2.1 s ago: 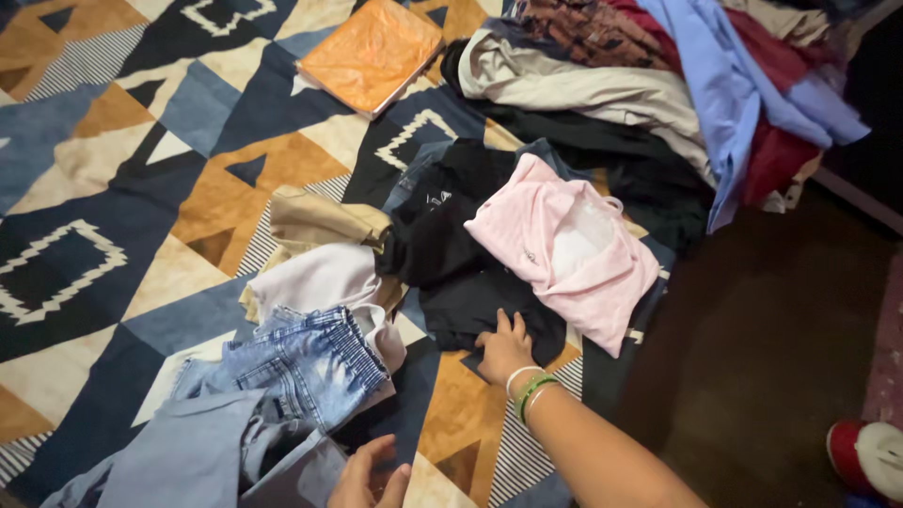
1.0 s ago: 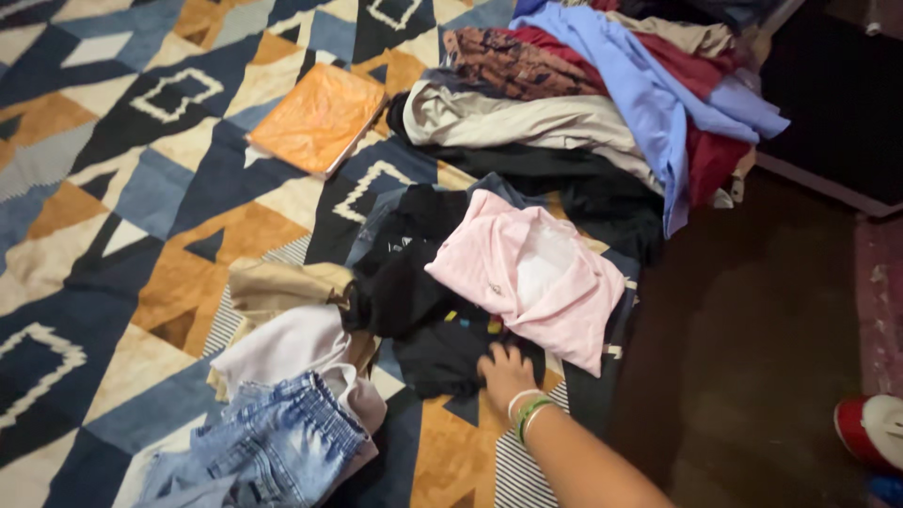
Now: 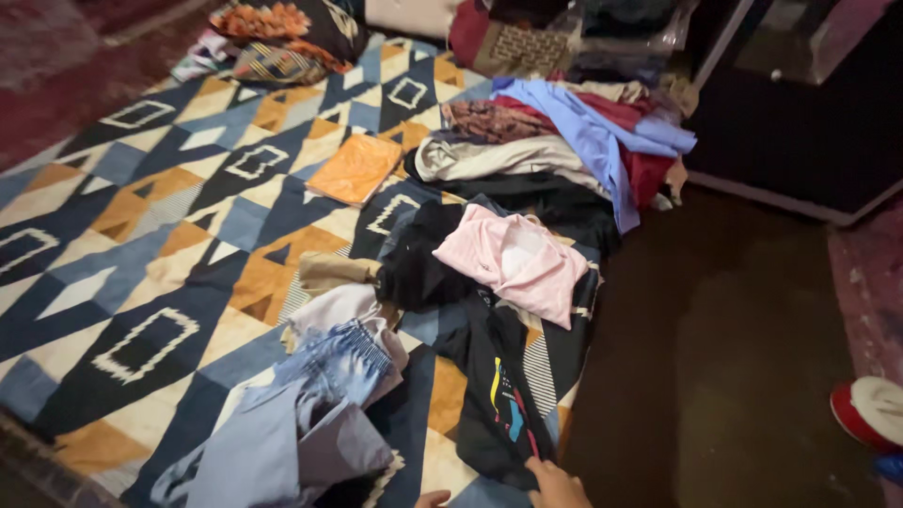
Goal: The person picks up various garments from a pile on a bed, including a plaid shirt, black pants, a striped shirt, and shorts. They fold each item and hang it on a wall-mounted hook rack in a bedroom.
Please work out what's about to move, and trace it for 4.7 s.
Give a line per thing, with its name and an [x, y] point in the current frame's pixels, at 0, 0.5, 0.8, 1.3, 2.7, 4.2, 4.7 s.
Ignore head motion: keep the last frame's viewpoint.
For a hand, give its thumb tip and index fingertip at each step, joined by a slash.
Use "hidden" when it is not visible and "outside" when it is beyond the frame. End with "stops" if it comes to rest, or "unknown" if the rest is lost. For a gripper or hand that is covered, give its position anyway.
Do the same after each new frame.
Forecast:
black printed T-shirt: [497, 395] [501, 505] outside outside hidden hidden hidden
left hand: [457, 497]/[444, 478] outside outside outside outside unknown
right hand: [527, 490]/[523, 453] outside/[533, 488] outside outside unknown

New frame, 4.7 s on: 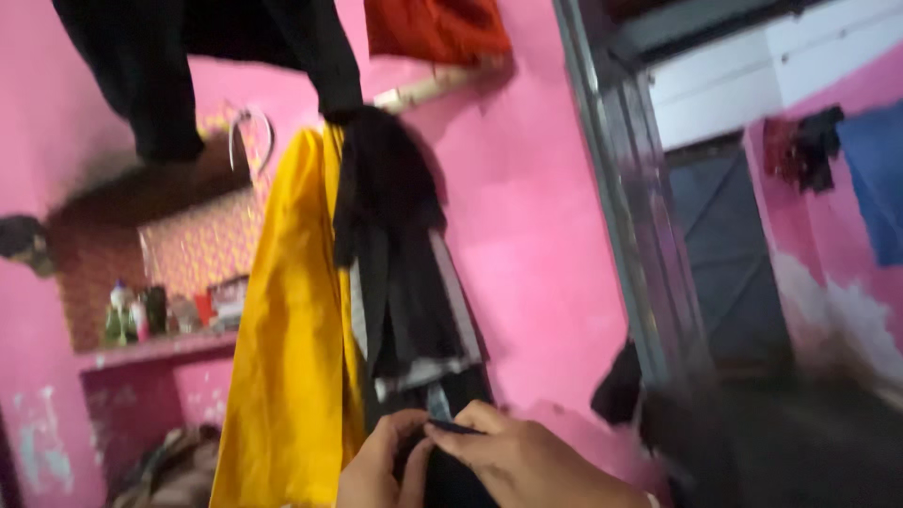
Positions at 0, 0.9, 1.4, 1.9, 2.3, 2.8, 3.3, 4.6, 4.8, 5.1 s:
black printed T-shirt: [454, 477] [488, 262] [487, 254] [506, 237] [522, 230] [545, 233] [543, 243] [435, 208] [419, 226] [410, 263]
left hand: [426, 439]/[420, 412] [443, 191]/[441, 181] [447, 169]/[448, 164] [449, 128]/[453, 127] [456, 113]/[460, 112] [462, 114]/[464, 116] [459, 128]/[461, 128] [426, 228]/[401, 232] [400, 275]/[387, 286] [383, 443]/[374, 446]
right hand: [468, 461]/[424, 430] [480, 199]/[459, 189] [480, 175]/[462, 169] [489, 128]/[475, 124] [482, 121]/[479, 115] [491, 115]/[490, 116] [499, 129]/[496, 124] [433, 227]/[458, 188] [424, 261]/[450, 220] [431, 398]/[456, 344]

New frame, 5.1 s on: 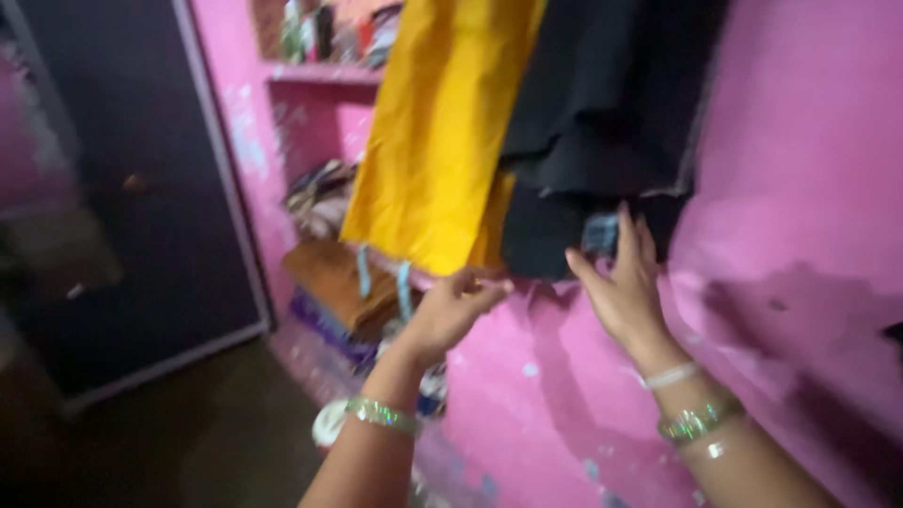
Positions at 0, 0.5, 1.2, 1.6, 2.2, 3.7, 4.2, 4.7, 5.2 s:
left hand: [500, 287]/[491, 283] outside outside outside outside unknown
right hand: [569, 260]/[624, 208] outside/[352, 455] outside outside outside outside outside outside outside

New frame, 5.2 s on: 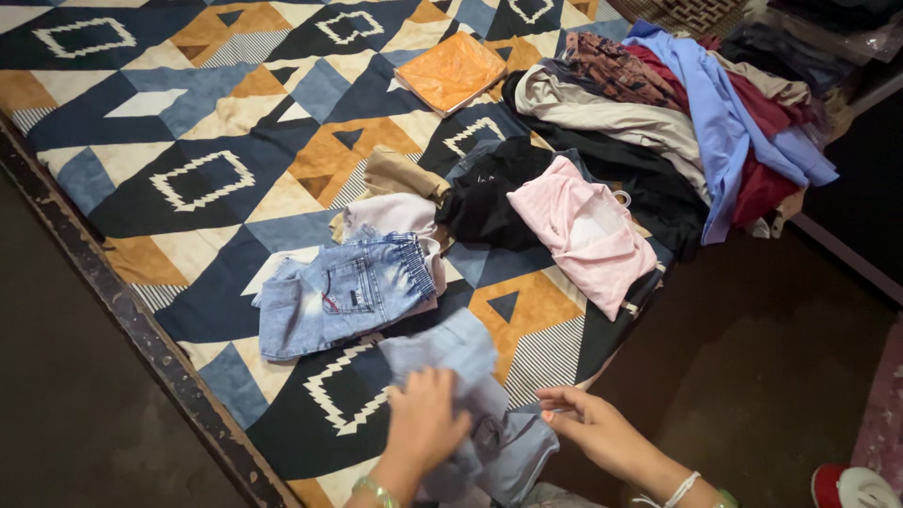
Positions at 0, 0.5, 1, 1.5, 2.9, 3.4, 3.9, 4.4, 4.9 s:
left hand: [457, 412]/[447, 378] [435, 355]/[422, 334] [440, 335]/[437, 303] [475, 396]/[465, 365] unknown
right hand: [546, 417]/[537, 399] [551, 429]/[540, 409] [570, 455]/[562, 435] outside/[596, 483] unknown

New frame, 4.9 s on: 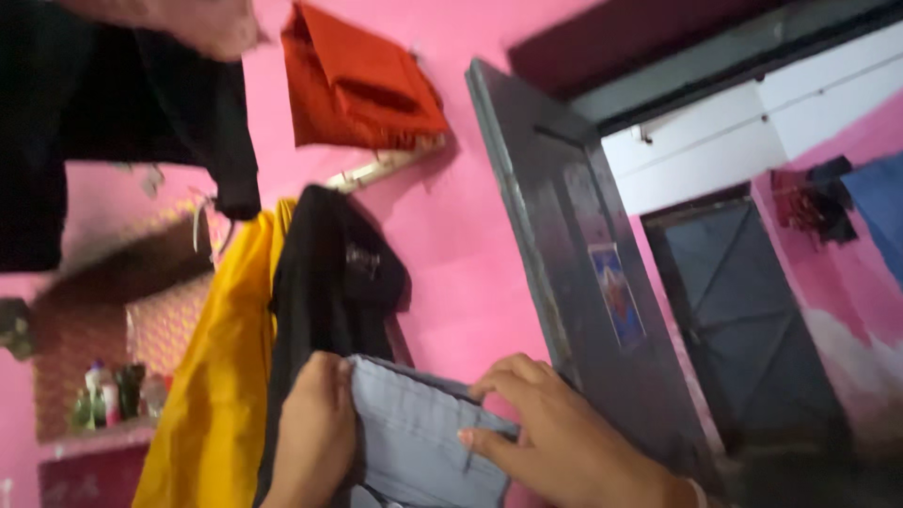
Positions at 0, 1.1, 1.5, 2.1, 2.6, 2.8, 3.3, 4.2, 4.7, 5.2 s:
grey-blue cargo pants: [420, 444] [438, 277] [453, 267] [458, 262] [459, 266] [460, 268] [458, 272] [393, 303] [315, 331] [300, 371]
left hand: [344, 364]/[340, 370] [376, 159]/[372, 167] [396, 145]/[393, 146] [396, 153]/[397, 156] [392, 155]/[396, 160] [394, 155]/[396, 159] [396, 158]/[397, 164] [391, 243]/[363, 207] [352, 403]/[326, 353] outside
right hand: [466, 444]/[471, 394] [403, 186]/[403, 148] [409, 180]/[407, 136] [412, 199]/[419, 162] [417, 204]/[422, 168] [421, 205]/[423, 169] [422, 208]/[424, 173] [401, 281]/[393, 214] [367, 402]/[351, 335] outside

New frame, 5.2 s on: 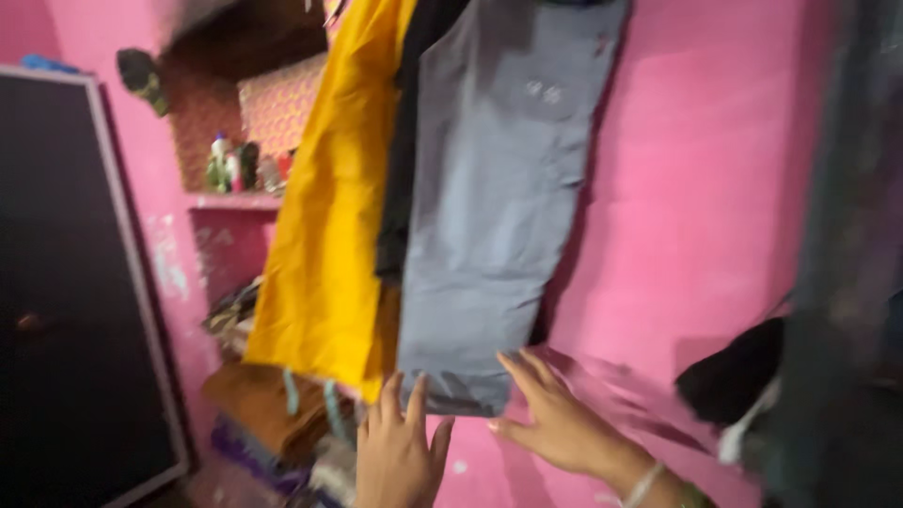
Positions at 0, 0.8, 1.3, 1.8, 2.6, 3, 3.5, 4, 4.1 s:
left hand: [447, 424]/[419, 372] outside outside unknown
right hand: [492, 427]/[498, 349] outside outside outside unknown

